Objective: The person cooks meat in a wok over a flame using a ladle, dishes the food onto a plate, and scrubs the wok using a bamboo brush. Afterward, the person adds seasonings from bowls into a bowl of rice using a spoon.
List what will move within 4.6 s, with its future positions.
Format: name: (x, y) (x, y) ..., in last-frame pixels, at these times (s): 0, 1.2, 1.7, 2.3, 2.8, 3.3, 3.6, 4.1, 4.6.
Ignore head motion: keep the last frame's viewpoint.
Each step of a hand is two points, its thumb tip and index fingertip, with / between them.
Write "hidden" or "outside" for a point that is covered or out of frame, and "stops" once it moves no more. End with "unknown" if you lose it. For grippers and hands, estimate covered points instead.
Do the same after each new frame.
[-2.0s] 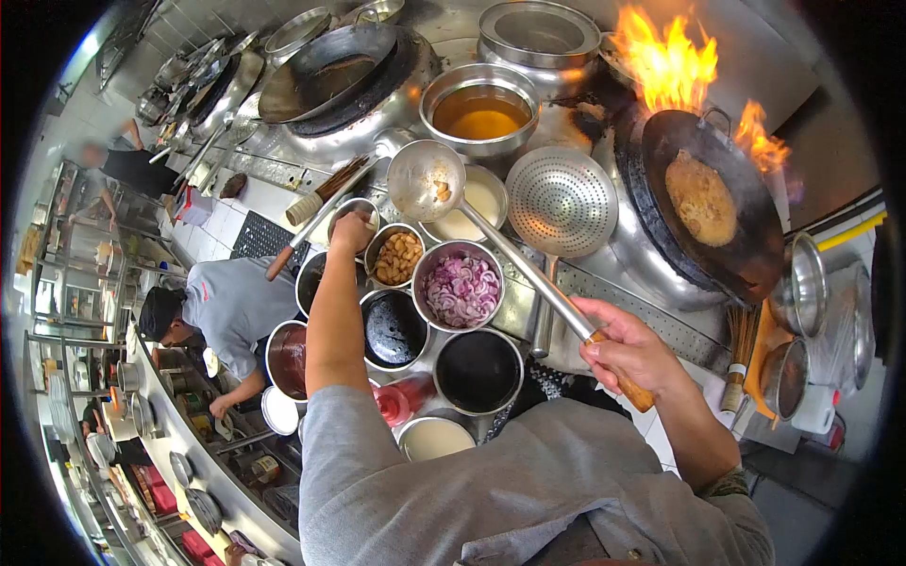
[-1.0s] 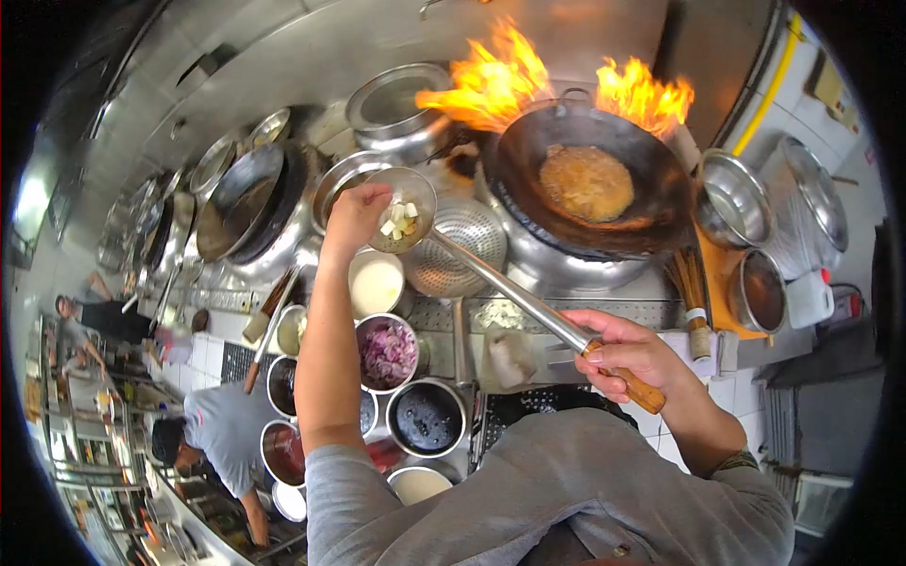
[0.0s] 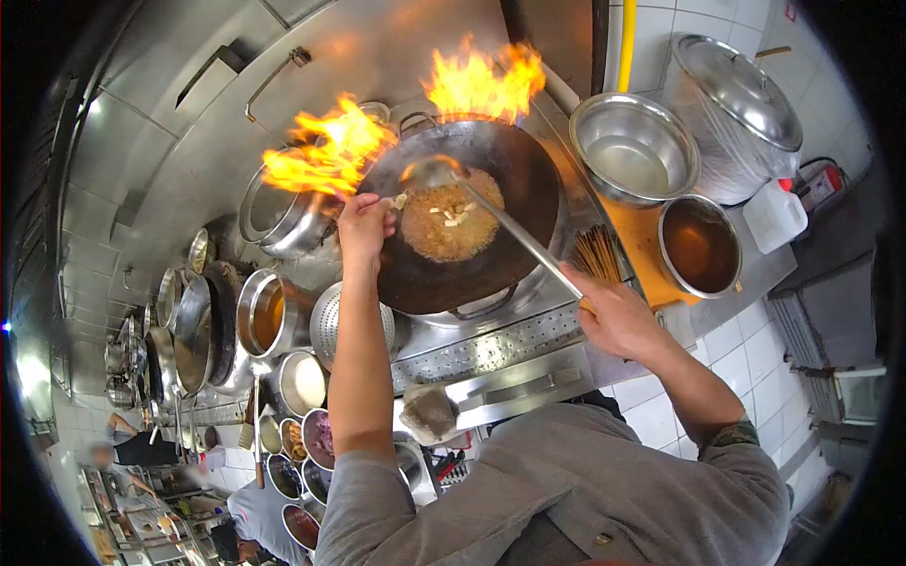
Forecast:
steel ladle with wooden handle: (507, 224) (469, 191) (272, 145) (398, 168) (265, 219) (253, 259) (271, 250) (329, 162) (466, 179)
black wok with loop handles: (456, 216) (451, 224) (438, 231) stops
left hand: (384, 202)/(381, 202) (502, 318)/(487, 319) (427, 417)/(395, 411) (412, 418)/(378, 410) (318, 336)/(315, 325) (318, 251)/(319, 248) (325, 250)/(323, 252) (308, 267)/(304, 249) (381, 351)/(365, 335)
right hand: (586, 311)/(570, 263) (546, 252)/(529, 209) (293, 145)/(298, 143) (504, 210)/(471, 166) (282, 227)/(284, 224) (269, 249)/(274, 246) (297, 260)/(302, 257) (426, 221)/(403, 178) (558, 210)/(522, 183)

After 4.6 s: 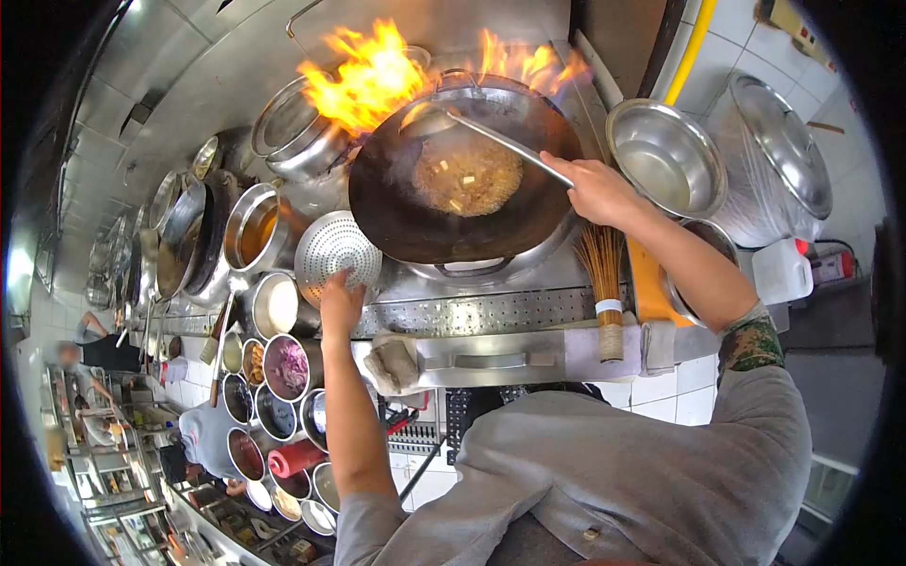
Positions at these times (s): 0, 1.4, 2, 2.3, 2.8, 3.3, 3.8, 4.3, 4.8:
steel ladle with wooden handle: (493, 136) (277, 152) (270, 178) (273, 337) (313, 359) (315, 354) (312, 354) stops
left hand: (362, 288)/(350, 269) (402, 358)/(374, 351) (399, 359)/(375, 351) (400, 358)/(376, 351) (401, 359)/(391, 353) (402, 359)/(390, 351) stops
right hand: (577, 192)/(548, 155) (299, 187)/(305, 183) (312, 207)/(300, 176) (337, 375)/(312, 340) (343, 387)/(331, 356) (344, 385)/(331, 354) (350, 387)/(331, 358) (344, 393)/(332, 361) (345, 392)/(334, 363)

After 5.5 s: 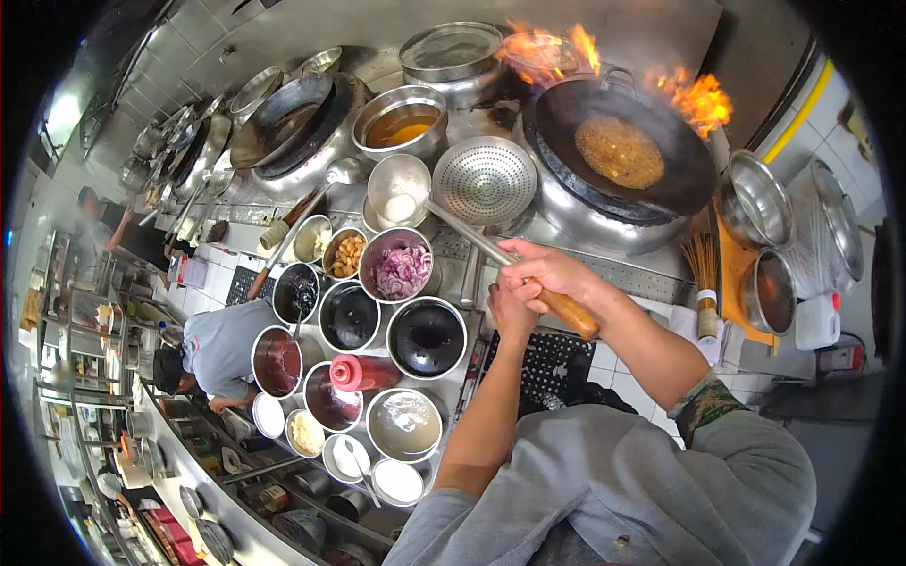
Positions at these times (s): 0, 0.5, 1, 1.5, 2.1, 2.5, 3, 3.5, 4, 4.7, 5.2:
steel ladle with wooden handle: (467, 232) (670, 163) (697, 163) (734, 174) (674, 144) (477, 216) (462, 221) (538, 175) (693, 162) (731, 194) (725, 195)
black wok with loop handles: (623, 147) (623, 147) (623, 147) (634, 160) (623, 148) (623, 148) (623, 148) (623, 148) (623, 148) (625, 166) (628, 158)
crumpled beige cloth: hidden (528, 289) (642, 229) (644, 239) (628, 233) (599, 266) (556, 312) (564, 293) (626, 231) (646, 242) (637, 239)
meat pieces in brown sauce: (619, 151) (619, 151) (619, 151) (631, 167) (620, 149) (620, 149) (620, 149) (620, 149) (620, 149) (624, 166) (623, 162)
left hand: (537, 286)/(517, 276) (521, 283)/(526, 273) (623, 191)/(639, 207) (637, 207)/(652, 215) (626, 201)/(636, 215) (570, 267)/(589, 271) (548, 283)/(565, 285) (563, 271)/(576, 274) (602, 192)/(627, 209) (642, 212)/(661, 222) (638, 220)/(651, 223)
right hand: (509, 271)/(495, 250) (700, 209)/(683, 188) (726, 214)/(718, 190) (754, 237)/(747, 211) (716, 221)/(702, 193) (536, 260)/(517, 226) (520, 266)/(502, 237) (618, 223)/(590, 208) (714, 220)/(712, 190) (777, 252)/(763, 217) (775, 253)/(759, 217)

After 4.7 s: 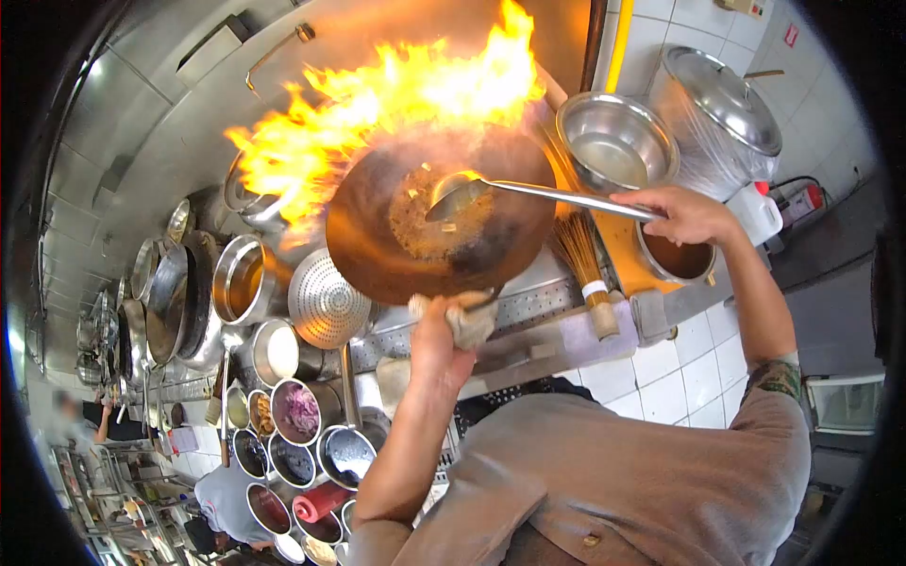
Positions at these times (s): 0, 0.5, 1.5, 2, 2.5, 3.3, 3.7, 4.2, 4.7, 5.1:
steel ladle with wooden handle: (549, 194) (542, 200) (534, 209) (530, 207) (548, 221) (527, 215) (521, 253) (712, 330) (641, 246) (513, 194)
black wok with loop handles: (440, 212) (437, 203) (438, 196) (435, 197) (438, 202) (439, 202) (434, 187) stops
crumpled beige cloth: (462, 317) (450, 320) (447, 315) (443, 305) (445, 319) (448, 343) (435, 291) stops
meat pieces in brown sauce: (436, 216) (433, 212) (433, 211) (427, 211) (429, 219) (428, 191) (436, 202) (439, 187) stops
left hand: (444, 290)/(472, 283) (441, 302)/(458, 294) (436, 295)/(454, 288) (433, 286)/(452, 279) (432, 293)/(450, 288) (445, 327)/(454, 314) (432, 270)/(443, 265) (424, 257)/(441, 256) (424, 259)/(440, 259) (409, 258)/(438, 256)
right hand: (641, 225)/(605, 193) (639, 227)/(597, 199) (634, 234)/(594, 203) (629, 232)/(588, 202) (653, 253)/(616, 220) (621, 263)/(593, 235) (568, 349)/(570, 305) (699, 408)/(724, 362) (654, 367)/(670, 306) (536, 250)/(533, 213)

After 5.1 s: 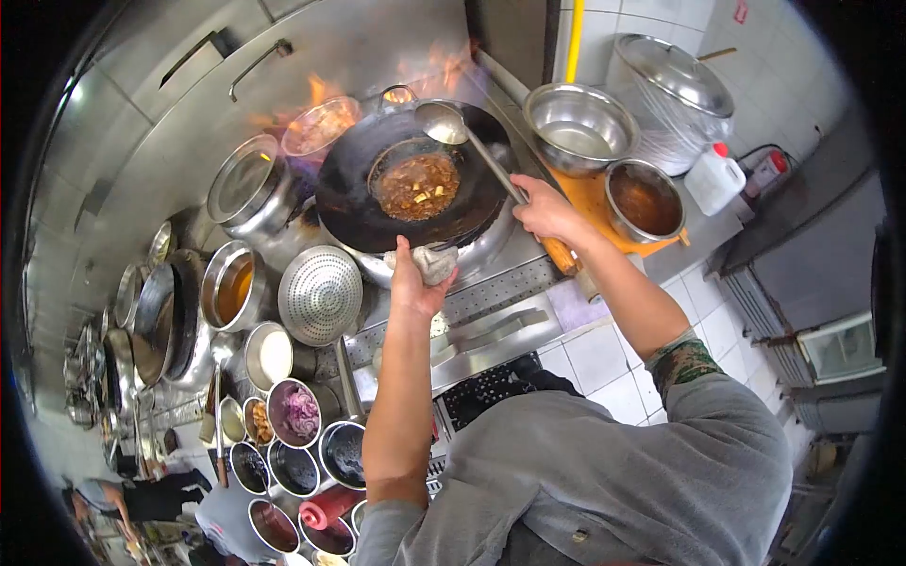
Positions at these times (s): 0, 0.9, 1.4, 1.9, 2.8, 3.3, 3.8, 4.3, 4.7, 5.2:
steel ladle with wooden handle: (493, 167) (512, 144) (494, 154) (486, 180) (487, 221) (385, 546) outside outside outside outside
black wok with loop handles: (413, 177) (423, 169) (420, 174) (428, 182) (393, 239) outside outside outside outside outside
crumpled beige cloth: (430, 265) (426, 265) (431, 262) (452, 280) (444, 353) outside outside outside outside outside
meat pieces in brown sauce: (418, 185) (429, 184) (421, 193) (430, 197) (399, 247) outside outside outside outside outside
left hand: (401, 235)/(427, 235) (410, 239)/(423, 238) (422, 247)/(433, 245) (443, 260)/(450, 255) (428, 339)/(430, 321) outside outside outside outside outside
right hand: (519, 214)/(512, 184) (554, 193)/(539, 162) (547, 203)/(532, 175) (548, 210)/(522, 187) (570, 209)/(531, 215) (475, 505)/(429, 504) outside outside outside outside

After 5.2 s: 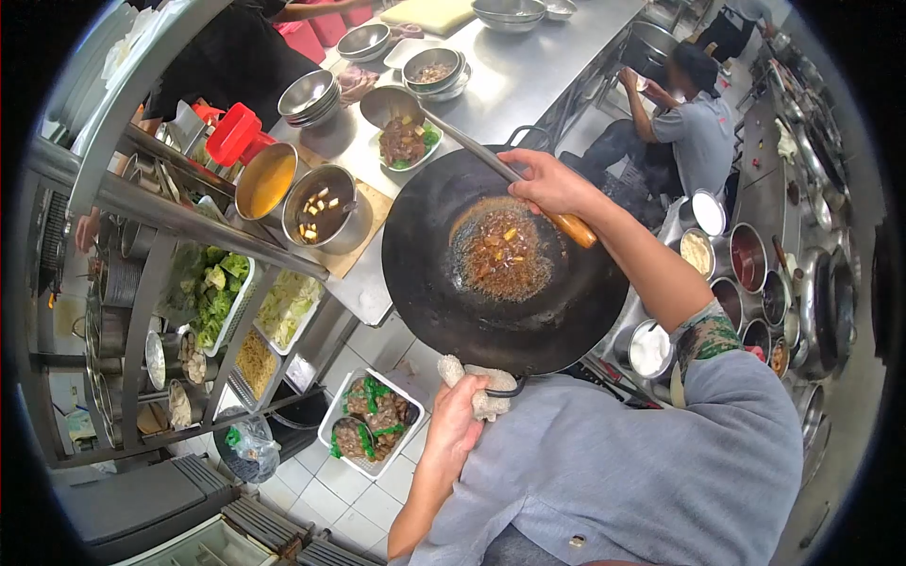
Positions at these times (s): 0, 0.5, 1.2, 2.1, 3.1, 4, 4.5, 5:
steel ladle with wooden handle: (467, 144) (459, 137) (562, 296) (559, 334) (623, 321) (463, 166) (464, 144) (475, 144)
black wok with loop handles: (505, 258) (505, 257) (507, 244) (523, 272) (524, 268) (504, 284) (519, 269) (497, 281)
crumpled beige cloth: (481, 389) (474, 387) (470, 359) (459, 366) (469, 378) (459, 392) (474, 381) (453, 392)
meat pieces in brown sauce: (503, 253) (504, 253) (497, 244) (483, 238) (598, 243) (404, 138) stops
left hand: (482, 378)/(487, 364) (475, 376)/(482, 363) (479, 355)/(473, 329) (468, 355)/(468, 331) (480, 370)/(470, 338) (461, 379)/(462, 360) (477, 369)/(481, 358) (450, 378)/(456, 361)
right hand: (514, 190)/(500, 160) (517, 186)/(501, 147) (592, 361)/(584, 330) (614, 421)/(597, 392) (624, 386)/(625, 360) (496, 220)/(488, 189) (514, 204)/(501, 166) (506, 185)/(501, 180)

